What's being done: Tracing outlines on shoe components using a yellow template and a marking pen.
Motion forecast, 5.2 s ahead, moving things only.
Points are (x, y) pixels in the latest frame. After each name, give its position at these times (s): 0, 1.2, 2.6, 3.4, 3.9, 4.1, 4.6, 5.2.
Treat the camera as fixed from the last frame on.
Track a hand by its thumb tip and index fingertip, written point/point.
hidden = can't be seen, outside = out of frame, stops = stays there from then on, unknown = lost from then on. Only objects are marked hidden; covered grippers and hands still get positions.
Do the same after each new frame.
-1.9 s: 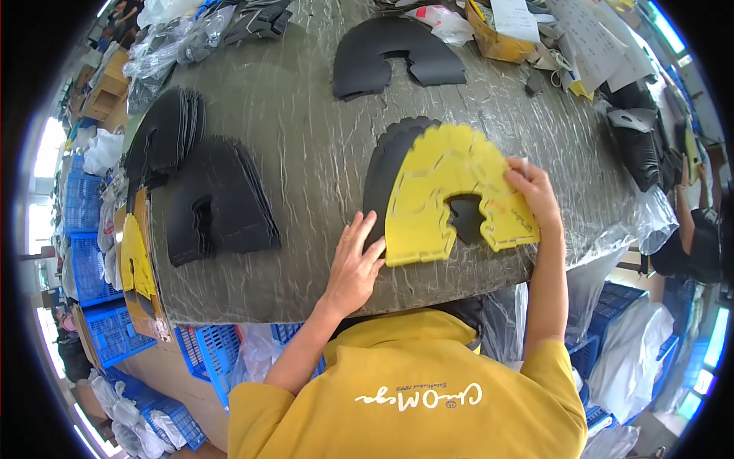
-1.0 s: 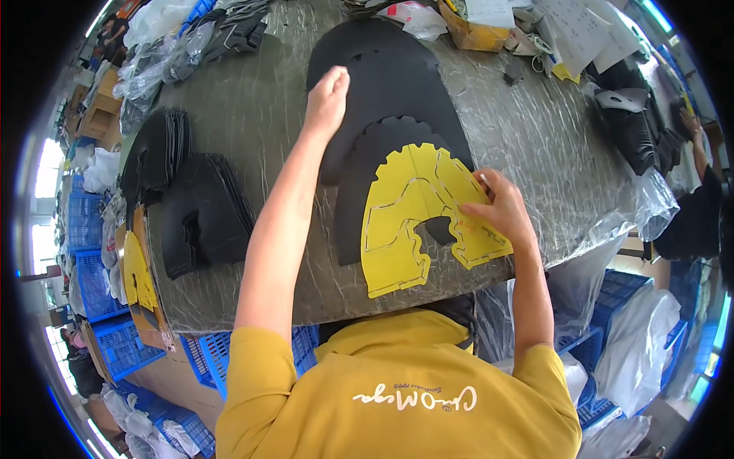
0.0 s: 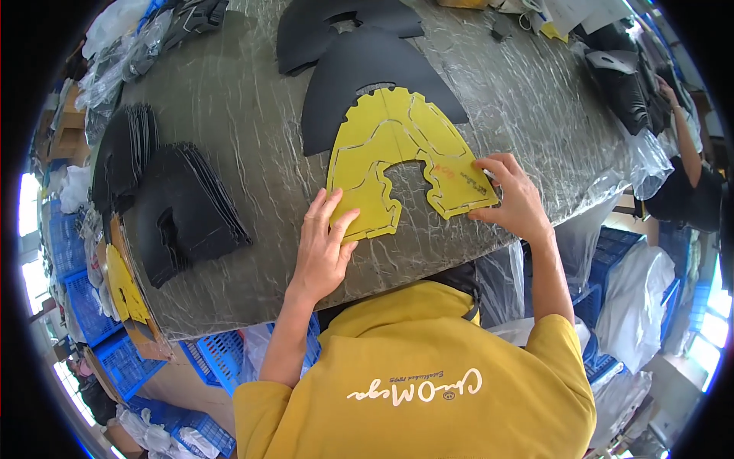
white marking pen: (489, 173) hidden hidden (404, 163) (390, 174) (391, 173) (403, 149) (410, 151)
left hand: (353, 243)/(353, 210) (357, 236)/(368, 218) (353, 235)/(369, 213) stops
right hand: (473, 209)/(477, 161) (425, 154)/(416, 108) (424, 149)/(414, 106) (386, 166)/(385, 167) (377, 176)/(377, 175) (378, 176)/(378, 176) (387, 151)/(390, 153) (395, 149)/(397, 151)

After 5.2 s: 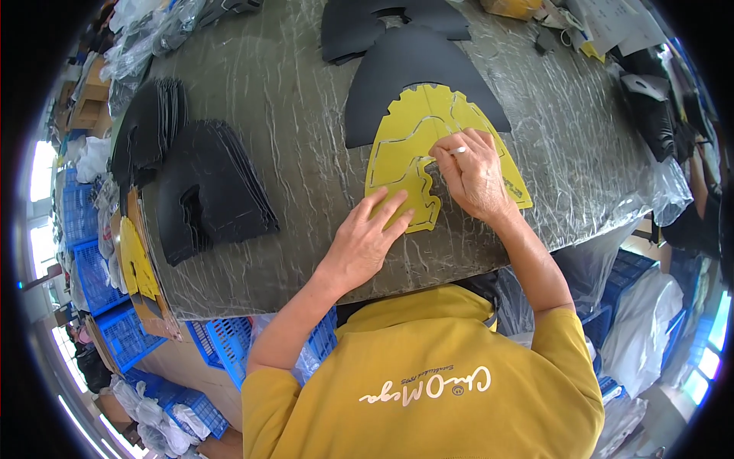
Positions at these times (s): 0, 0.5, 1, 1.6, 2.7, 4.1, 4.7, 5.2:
white marking pen: (452, 153) (453, 158) (450, 174) (454, 192) (466, 216) (416, 224) (439, 224) (448, 221)
left hand: (381, 231)/(406, 210) (381, 232)/(405, 211) (384, 231)/(405, 211) (380, 233)/(406, 210) (384, 230)/(406, 210) (371, 215)/(401, 202) (364, 214)/(401, 203) (372, 211)/(399, 202)
right hand: (437, 149)/(439, 151) (439, 156)/(440, 157) (436, 169)/(439, 171) (440, 186)/(443, 189) (452, 210)/(454, 210) (401, 226)/(402, 224) (430, 221)/(432, 219) (439, 221)/(442, 221)

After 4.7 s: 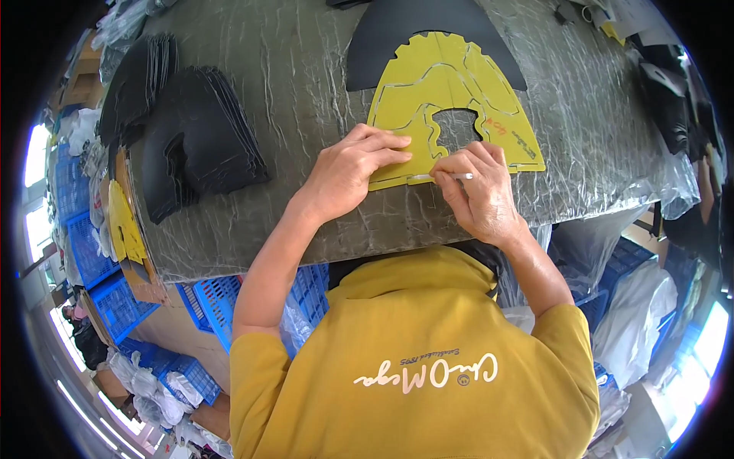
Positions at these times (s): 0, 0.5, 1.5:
white marking pen: (447, 177) (457, 175) (510, 120)
left hand: (364, 163)/(405, 153) (373, 161)/(403, 153) (444, 144)/(472, 128)
right hand: (437, 174)/(441, 171) (448, 174)/(451, 174) (491, 175)/(503, 136)

